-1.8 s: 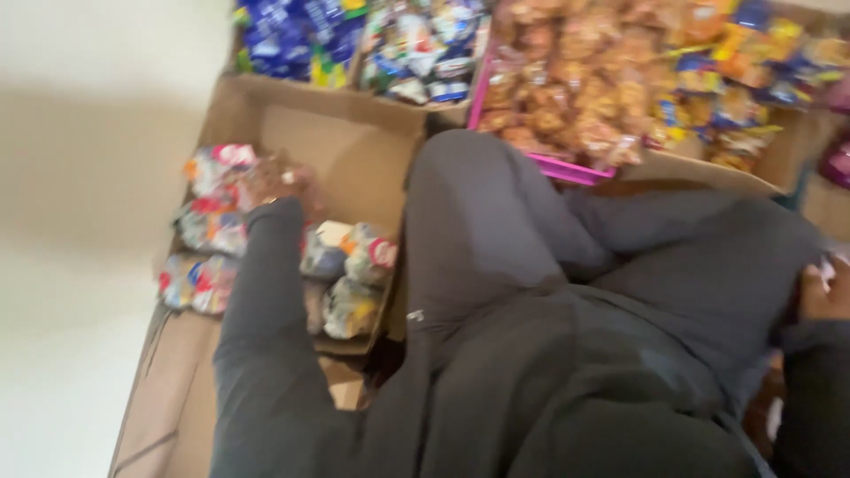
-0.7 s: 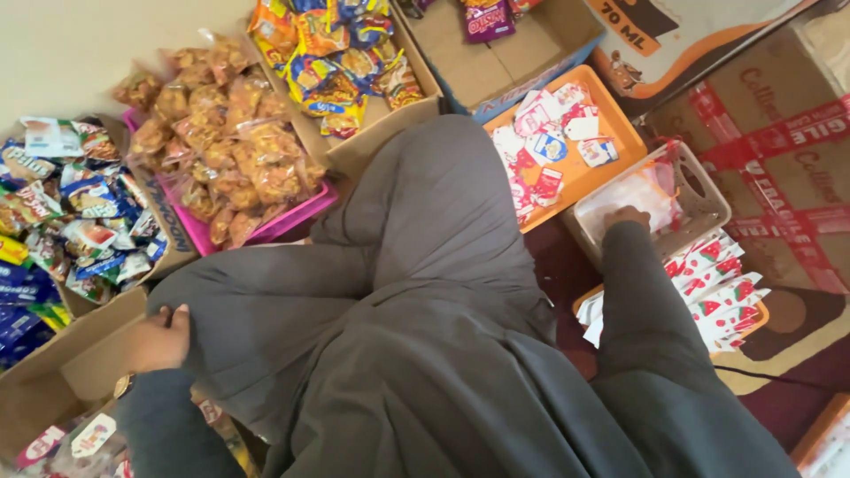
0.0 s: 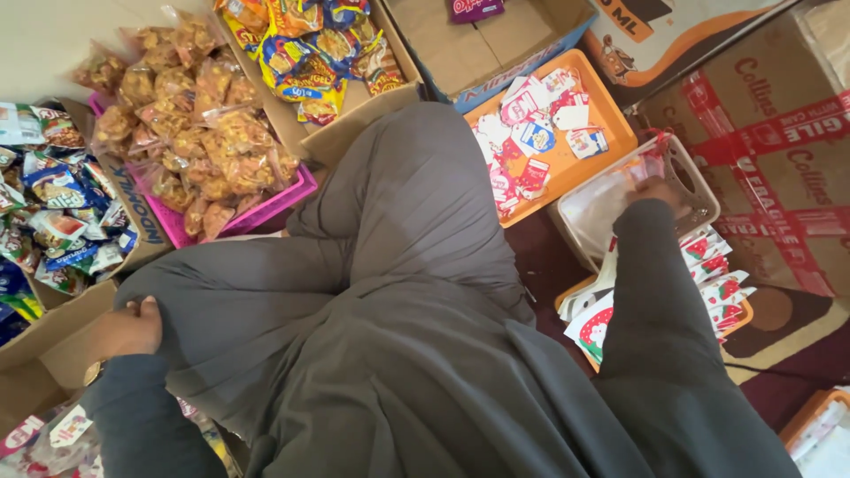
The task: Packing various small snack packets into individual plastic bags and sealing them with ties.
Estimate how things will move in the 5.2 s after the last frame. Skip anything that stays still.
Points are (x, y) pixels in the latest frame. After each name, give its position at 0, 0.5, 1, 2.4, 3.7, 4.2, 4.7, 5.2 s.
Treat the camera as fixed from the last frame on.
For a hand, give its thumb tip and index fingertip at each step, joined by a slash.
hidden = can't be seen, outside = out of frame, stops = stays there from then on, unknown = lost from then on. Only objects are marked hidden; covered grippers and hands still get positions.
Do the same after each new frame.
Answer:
translucent daisy-print drawstring bag: hidden (635, 170) (422, 105) (319, 192) (299, 148) (305, 189) (313, 255) (278, 273)
purple Twisko snack packet: (474, 8) (474, 8) (474, 8) (474, 8) (469, 5) outside (284, 245) (310, 246)
left hand: (148, 302)/(135, 316) (171, 289)/(140, 293) (338, 237)/(277, 157) (278, 228)/(289, 197) (258, 183)/(258, 139) (279, 230)/(268, 167) (282, 281)/(265, 223) (296, 301)/(271, 238)
right hand: (632, 196)/(636, 192) (698, 146)/(695, 142) (531, 124)/(500, 88) (475, 26)/(469, 20) (480, 8)/(494, 17) outside (313, 222)/(283, 228) (343, 257)/(322, 258)

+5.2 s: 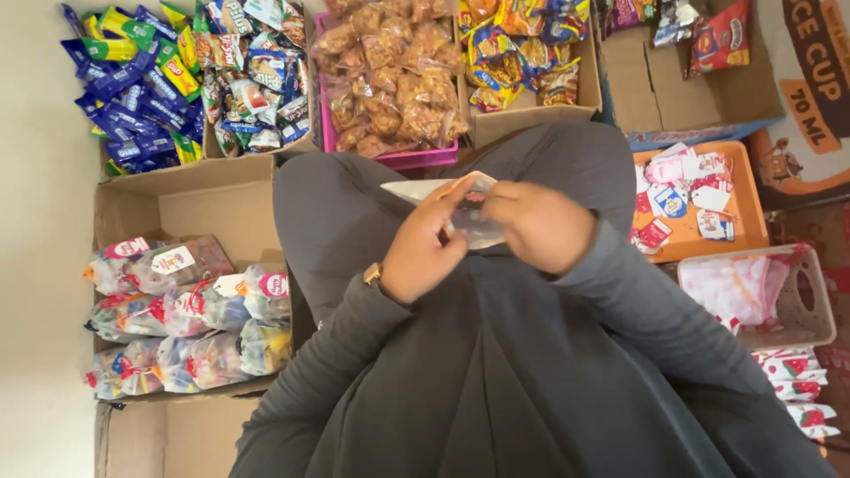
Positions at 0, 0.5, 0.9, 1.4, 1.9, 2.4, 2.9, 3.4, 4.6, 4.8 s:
translucent daisy-print drawstring bag: (452, 210) (459, 204) (446, 211) (453, 191) (459, 165) (457, 166) (483, 201) (445, 210) (455, 217) (458, 225)
purple Twisko snack packet: (475, 202) (466, 193) (458, 185) (448, 176) (456, 143) (451, 149) (467, 193) hidden hidden hidden
yellow and blue noodle snack packet: hidden hidden hidden outside (547, 10) (556, 61) (532, 141) (452, 243) (445, 250) (444, 251)
left hand: (461, 239)/(477, 176) (459, 259)/(489, 205) (450, 250)/(468, 192) (426, 216)/(440, 159) (425, 193)/(444, 138) (424, 190)/(443, 137) (454, 225)/(462, 163) (438, 245)/(447, 182) (436, 231)/(447, 207) (427, 245)/(446, 215)
right hand: (501, 224)/(484, 217) (460, 248)/(458, 241) (444, 258)/(452, 252) (560, 59)/(554, 51) (549, 27)/outside (568, 58)/(592, 43) (542, 145)/(539, 98) (462, 289)/(446, 240) (464, 246)/(456, 234) (464, 253)/(457, 245)

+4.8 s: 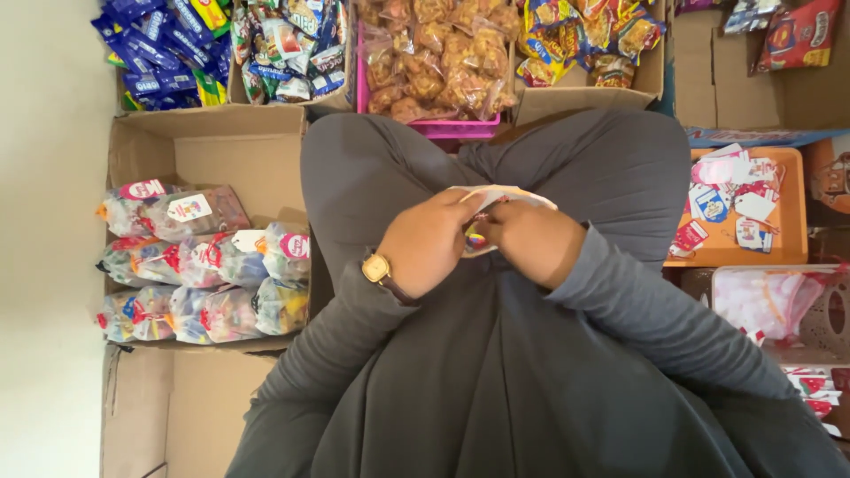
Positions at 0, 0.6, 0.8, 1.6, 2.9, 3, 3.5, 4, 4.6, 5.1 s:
translucent daisy-print drawstring bag: (494, 212) (455, 181) (468, 180) (481, 137) (501, 143) (507, 142) (509, 114) (493, 83) (488, 86) (472, 134)
yellow and blue noodle snack packet: (475, 238) (478, 213) (480, 197) (480, 147) (502, 165) (505, 166) (509, 136) (490, 103) (486, 104) hidden
white and green snack packet: hidden hidden hidden hidden (489, 126) (494, 126) (499, 117) (483, 86) (478, 86) hidden
yellow and green Siip packet: hidden hidden hidden (198, 95) (198, 95) (198, 95) (198, 95) (198, 95) (185, 81) (452, 137)
left hand: (462, 231)/(486, 201) (458, 214)/(488, 167) (453, 195)/(486, 151) (316, 98)/(321, 83) (494, 138)/(499, 133) (492, 132)/(488, 135) (410, 142)/(390, 75) (248, 111)/(215, 90) (187, 94)/(183, 68) (418, 148)/(428, 130)
right hand: (495, 241)/(487, 232) (489, 234)/(486, 221) (516, 201)/(491, 156) (523, 163)/(512, 101) (521, 178)/(508, 107) (521, 178)/(511, 109) (552, 144)/(551, 73) (530, 110)/(530, 42) (524, 111)/(517, 45) (514, 156)/(497, 91)

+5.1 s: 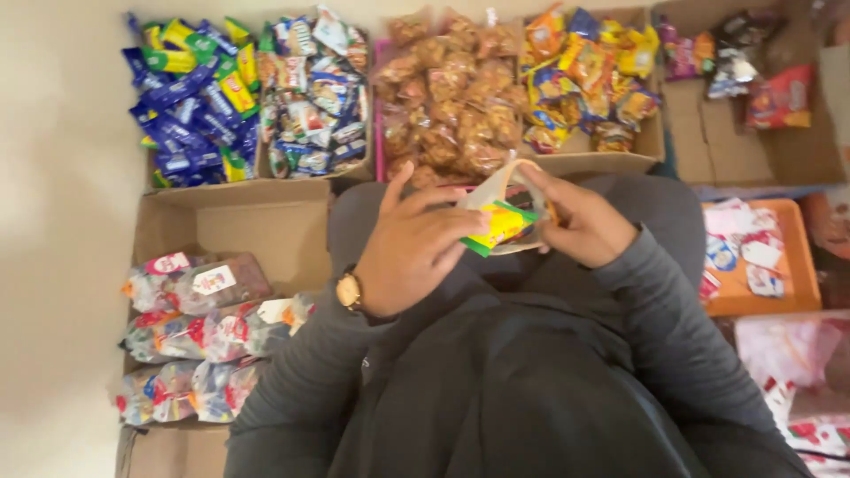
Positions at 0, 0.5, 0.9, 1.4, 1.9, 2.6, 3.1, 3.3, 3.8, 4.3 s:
translucent daisy-print drawstring bag: (505, 210) (540, 228) (536, 235) (525, 269) (512, 249) (511, 255) (514, 254) (522, 252) (530, 247) (530, 248)
yellow and green Siip packet: (498, 226) (549, 256) (556, 285) (532, 275) (521, 246) (514, 249) (522, 247) (530, 250) (539, 245) (539, 240)
left hand: (462, 234)/(476, 221) (522, 253)/(529, 261) (516, 290)/(539, 285) (526, 255)/(533, 254) (502, 270)/(501, 248) (501, 272)/(493, 255) (490, 273)/(488, 255) (487, 266)/(519, 226) (505, 287)/(500, 231) (489, 273)/(496, 230)
right hand: (546, 230)/(529, 172) (563, 264)/(551, 194) (567, 270)/(545, 198) (539, 286)/(526, 214) (532, 269)/(527, 208) (529, 257)/(524, 251) (538, 251)/(536, 254) (548, 252)/(538, 234) (566, 227)/(562, 209) (606, 213)/(597, 191)

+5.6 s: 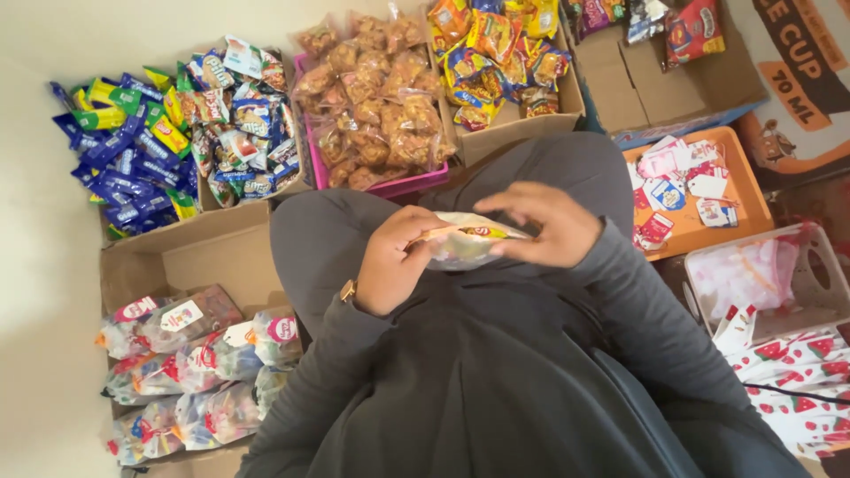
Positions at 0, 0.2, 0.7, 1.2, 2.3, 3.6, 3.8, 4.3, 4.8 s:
translucent daisy-print drawstring bag: (465, 242) (471, 242) (447, 213) (471, 214) (466, 210) (469, 227) (471, 229) (522, 221) (500, 207)
pink and white gift tag: hidden hidden hidden hidden (629, 132) (545, 208) (538, 223) (590, 217) (556, 206)
left hand: (443, 239)/(449, 230) (443, 235)/(447, 230) (409, 218)/(413, 217) (434, 214)/(437, 212) (423, 204)/(428, 208) (434, 225)/(438, 218) (437, 227)/(442, 218) (440, 239)/(447, 230) (399, 214)/(403, 227)
right hand: (494, 248)/(499, 224) (505, 232)/(504, 229) (648, 176)/(644, 169) (589, 238)/(601, 230) (624, 139)/(649, 126) (550, 197)/(544, 196) (555, 189)/(541, 186) (638, 189)/(636, 180) (721, 160)/(733, 145)

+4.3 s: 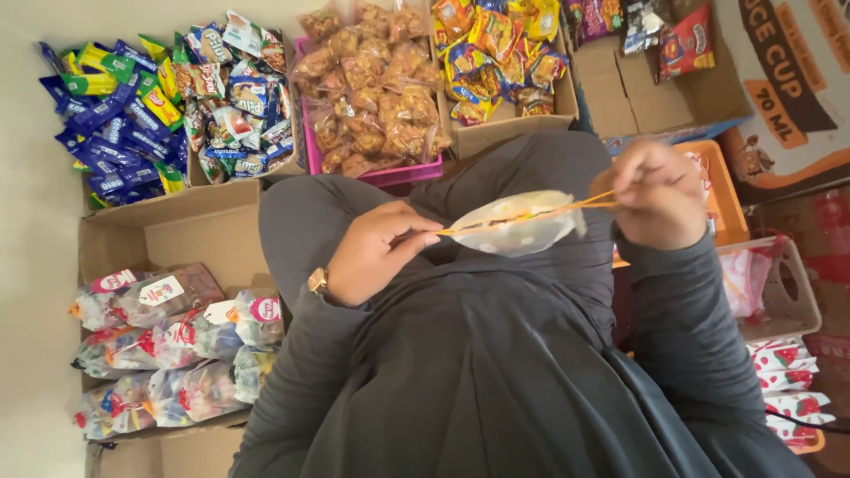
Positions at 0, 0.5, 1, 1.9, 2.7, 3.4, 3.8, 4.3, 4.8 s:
translucent daisy-print drawstring bag: (513, 223) (492, 208) (494, 262) (466, 268) (496, 261) (499, 242) (503, 257) (481, 229) (491, 255)
pink and white gift tag: (579, 222) (547, 209) (529, 283) hidden (530, 280) hidden hidden (478, 272) (520, 263)
left hand: (431, 237)/(439, 228) (392, 210)/(395, 223) (502, 231)/(517, 242) (467, 211)/(490, 174) (493, 260)/(517, 223) (492, 230)/(492, 247) (504, 243)/(517, 218) (446, 193)/(458, 213) (477, 222)/(495, 221)
right hand: (625, 197)/(624, 188) (703, 174)/(715, 160) (559, 200)/(564, 152) (481, 263)/(476, 260) (524, 263)/(523, 261) (514, 243)/(510, 232) (512, 240)/(514, 242) (565, 261)/(528, 248) (544, 252)/(515, 262)

